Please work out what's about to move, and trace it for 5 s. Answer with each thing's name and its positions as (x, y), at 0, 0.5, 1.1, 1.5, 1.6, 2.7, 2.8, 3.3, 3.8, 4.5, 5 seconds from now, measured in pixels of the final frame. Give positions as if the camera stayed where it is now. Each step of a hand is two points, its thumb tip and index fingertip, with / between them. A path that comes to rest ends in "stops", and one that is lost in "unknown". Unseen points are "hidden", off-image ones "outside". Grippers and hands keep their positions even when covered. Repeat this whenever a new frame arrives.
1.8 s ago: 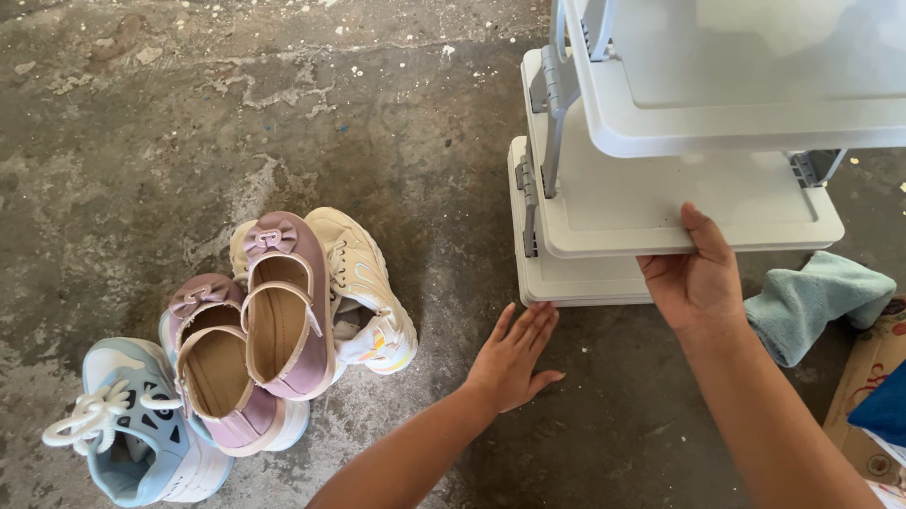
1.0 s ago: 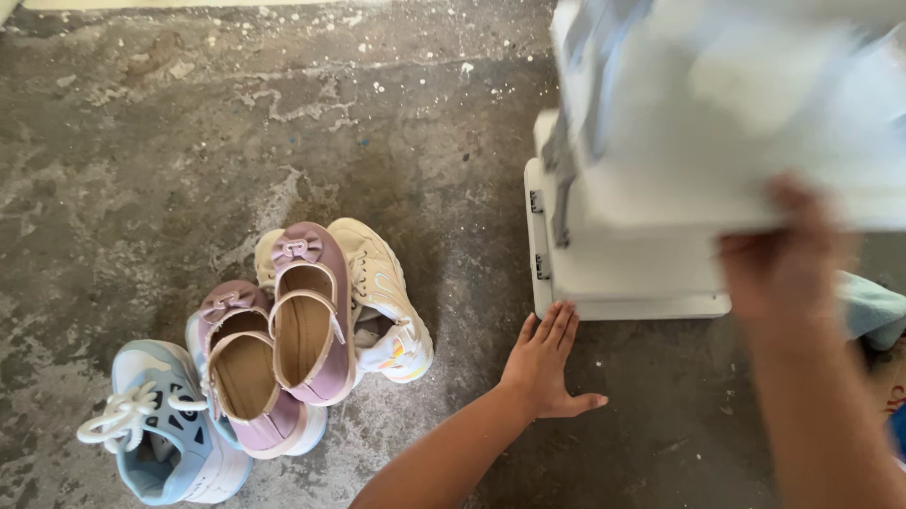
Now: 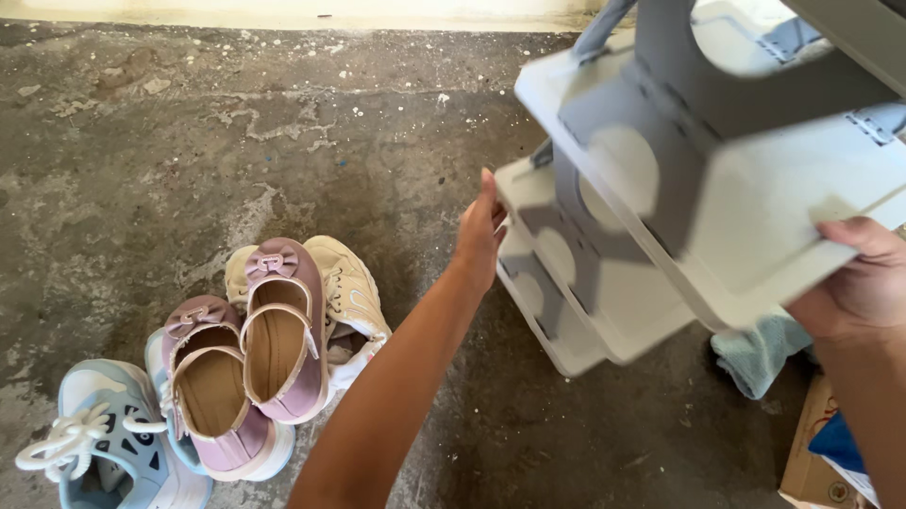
white and grey folding shoe rack: (679, 191) (689, 196) (693, 188) (677, 181) (680, 178) (660, 185) (658, 185) (655, 195) (649, 194) (630, 196) (625, 190)
left hand: (488, 177)/(506, 197) (514, 224)/(527, 225) (516, 235)/(516, 227) (514, 237)/(520, 231) (516, 241)/(521, 232) (511, 246)/(511, 233) (510, 246)/(511, 233) (504, 249)/(506, 239) (505, 259)/(506, 249) (513, 266)/(517, 249) (511, 259)/(525, 254)
right hand: (814, 226)/(787, 184) (842, 206)/(809, 183) (900, 222)/(818, 182) (861, 178)/(816, 138) (867, 171)/(817, 133) (617, 314)/(593, 298) (616, 313)/(594, 302) (582, 322)/(572, 304) (595, 348)/(570, 315) (600, 342)/(577, 312) (582, 343)/(568, 312)

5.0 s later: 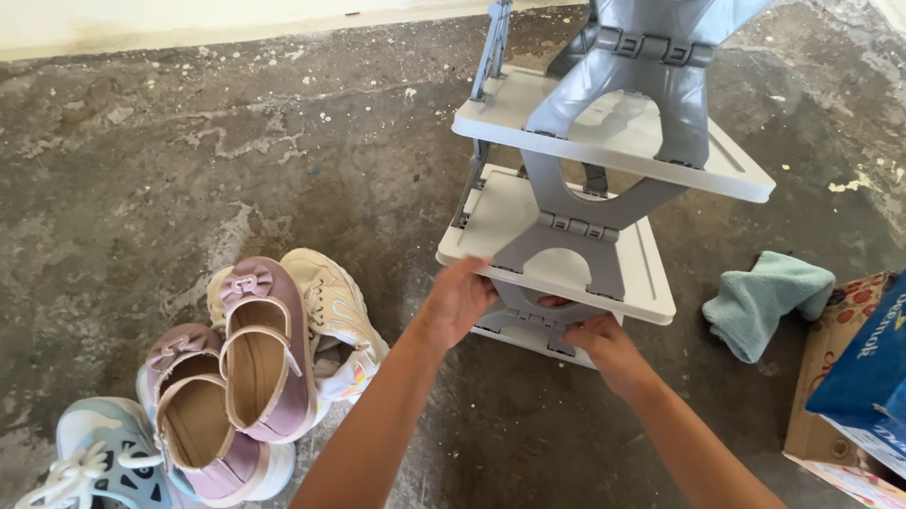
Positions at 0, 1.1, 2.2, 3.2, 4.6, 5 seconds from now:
white and grey folding shoe rack: (595, 177) (587, 181) (611, 179) (588, 178) (600, 188) (608, 190)
left hand: (484, 258)/(501, 251) (521, 290)/(506, 316) (559, 309)/(553, 310) (550, 289)/(549, 296) (563, 293)/(551, 313) (576, 306)/(566, 323)
right hand: (566, 336)/(550, 306) (597, 308)/(574, 313) (638, 298)/(613, 301) (621, 283)/(602, 292) (653, 282)/(614, 293) (652, 299)/(619, 313)

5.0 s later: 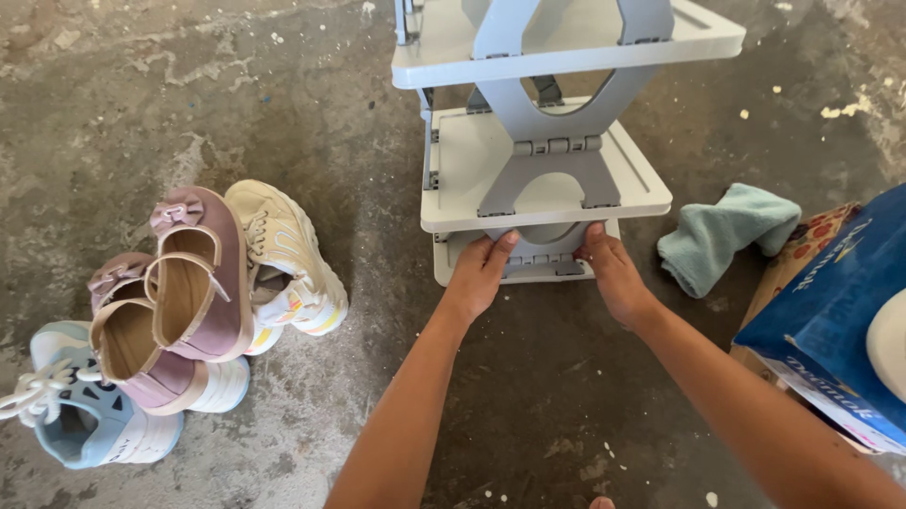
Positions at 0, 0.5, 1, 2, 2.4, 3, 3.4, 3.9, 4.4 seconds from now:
left hand: (515, 236)/(513, 255) (512, 235)/(517, 243) (520, 237)/(514, 258) (530, 235)/(522, 266) (532, 238)/(520, 269) (530, 236)/(521, 266) (479, 237)/(490, 235) (424, 174)/(447, 187) (456, 214)/(468, 215)
right hand: (601, 231)/(574, 247) (598, 227)/(571, 241) (604, 225)/(579, 244) (621, 212)/(582, 228) (620, 215)/(587, 222) (621, 215)/(586, 230) (634, 209)/(605, 200) (641, 189)/(623, 200) (662, 167)/(645, 171)

